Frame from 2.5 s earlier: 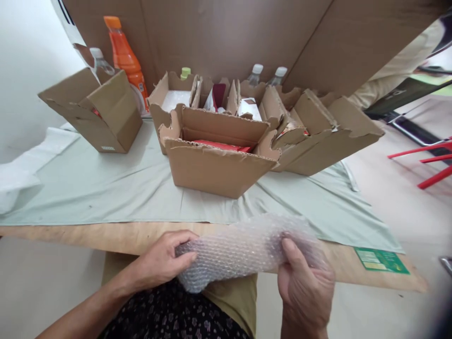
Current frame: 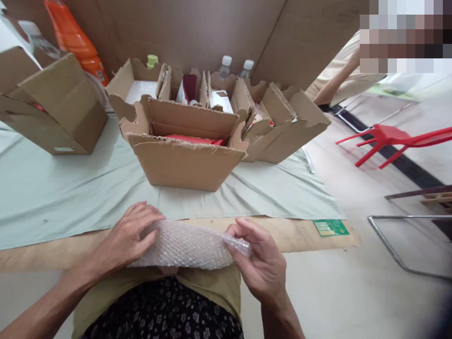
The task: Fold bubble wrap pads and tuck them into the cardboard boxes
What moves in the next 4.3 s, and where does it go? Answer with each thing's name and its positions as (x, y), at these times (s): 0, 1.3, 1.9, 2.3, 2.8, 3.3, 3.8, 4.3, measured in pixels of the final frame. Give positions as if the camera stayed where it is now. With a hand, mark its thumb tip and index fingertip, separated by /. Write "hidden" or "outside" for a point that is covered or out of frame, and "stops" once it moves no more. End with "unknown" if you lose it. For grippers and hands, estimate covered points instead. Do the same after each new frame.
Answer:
clear bubble wrap sheet: (189, 245) (128, 235) (127, 221) (126, 221) (128, 219) (135, 219) (135, 230) (140, 223)
left hand: (154, 227)/(165, 219) (125, 261)/(140, 252) (109, 266)/(114, 252) (112, 258)/(109, 236) (119, 260)/(124, 252) (122, 238)/(124, 227) (120, 253)/(123, 236) (113, 252)/(113, 237)
right hand: (231, 242)/(235, 218) (140, 276)/(142, 298) (159, 258)/(145, 278) (145, 241)/(146, 221) (139, 254)/(136, 238) (147, 246)/(141, 233) (144, 242)/(140, 234) (147, 234)/(144, 226)

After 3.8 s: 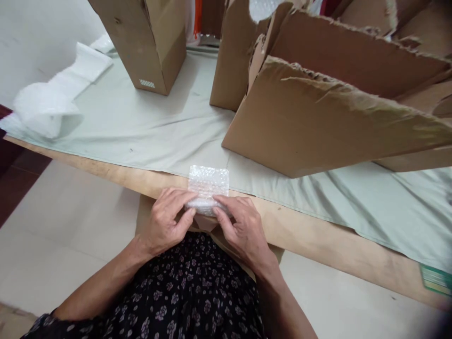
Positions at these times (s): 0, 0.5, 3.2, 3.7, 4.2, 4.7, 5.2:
clear bubble wrap sheet: (208, 191) (211, 186) (273, 94) (237, 148) (223, 136) (137, 131) (138, 117)
open cardboard box with red snack packets: (325, 99) (325, 99) (324, 113) (280, 169) (286, 143) (167, 111) (155, 100)
left hand: (194, 207)/(202, 194) (191, 204)/(193, 191) (245, 133)/(239, 85) (225, 193)/(215, 184) (222, 180)/(199, 154) (168, 174)/(134, 144) (181, 183)/(134, 152)
right hand: (216, 207)/(212, 197) (220, 200)/(217, 191) (395, 187)/(393, 178) (317, 201)/(309, 211) (322, 171)/(323, 193) (216, 112)/(226, 78) (210, 63)/(221, 29)

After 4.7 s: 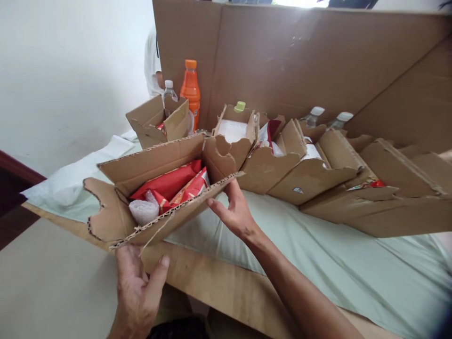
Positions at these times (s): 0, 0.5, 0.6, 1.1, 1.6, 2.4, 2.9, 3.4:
clear bubble wrap sheet: (144, 210) (147, 197) (149, 195) (165, 197) (168, 199) (176, 194) (186, 163) hidden
open cardboard box with red snack packets: (169, 193) (161, 180) (163, 178) (171, 171) (171, 170) (174, 166) (187, 150) (196, 138)
left hand: (165, 250)/(139, 220) (174, 255)/(137, 225) (176, 255)/(138, 225) (185, 254)/(157, 222) (178, 243)/(142, 216) (188, 218)/(146, 195) (180, 193)/(164, 165) (196, 185)/(186, 162)
right hand: (206, 197)/(212, 171) (201, 168)/(208, 146) (202, 164)/(209, 144) (202, 172)/(205, 154) (201, 178)/(203, 159) (202, 179)/(202, 161) (208, 174)/(206, 171) (208, 173)/(200, 181)

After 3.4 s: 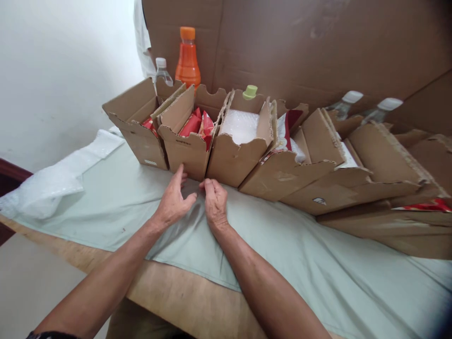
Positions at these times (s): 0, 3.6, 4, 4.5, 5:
open cardboard box with red snack packets: (192, 137) (189, 150) stops
clear bubble wrap sheet: (44, 191) (172, 262) (238, 295) outside (236, 303)
left hand: (194, 192)/(183, 163) (139, 253)/(146, 247) (147, 282)/(182, 268) (144, 329)/(177, 291) outside
right hand: (208, 179)/(199, 187) outside/(283, 321) outside outside (279, 273)/(277, 265)

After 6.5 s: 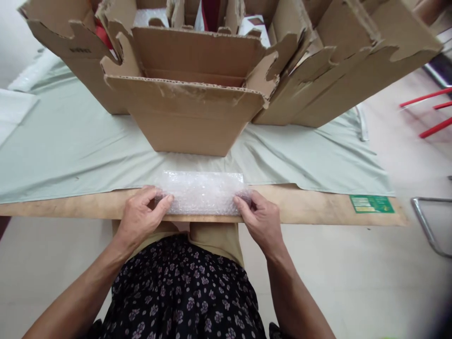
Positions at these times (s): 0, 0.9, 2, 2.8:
clear bubble wrap sheet: (203, 194) (186, 205) (157, 193) (165, 193)
left hand: (173, 196)/(169, 203) (142, 190)/(138, 179) (143, 224)/(148, 211) (151, 230)/(151, 217)
right hand: (236, 197)/(237, 206) (217, 217)/(234, 184) (182, 227)/(181, 203) (169, 220)/(164, 216)

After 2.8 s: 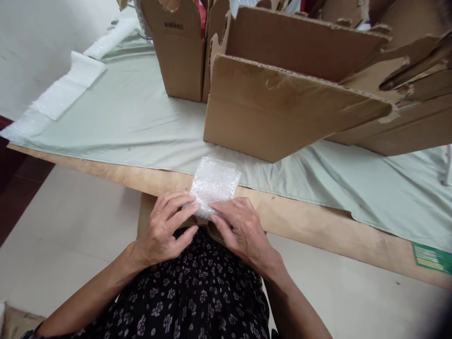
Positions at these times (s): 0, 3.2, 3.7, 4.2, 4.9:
open cardboard box with small white label: (286, 89) (280, 104) (312, 19) (157, 103) (120, 72)
clear bubble wrap sheet: (213, 186) (311, 103) (357, 13) (201, 100) (141, 79)
left hand: (193, 219)/(200, 207) (239, 143)/(227, 104) (233, 111)/(191, 30) (21, 52)/(65, 59) (140, 128)/(122, 111)
right hand: (212, 214)/(206, 209) (299, 153)/(296, 158) (305, 132)/(303, 118) (197, 179)/(212, 129) (184, 137)/(179, 115)

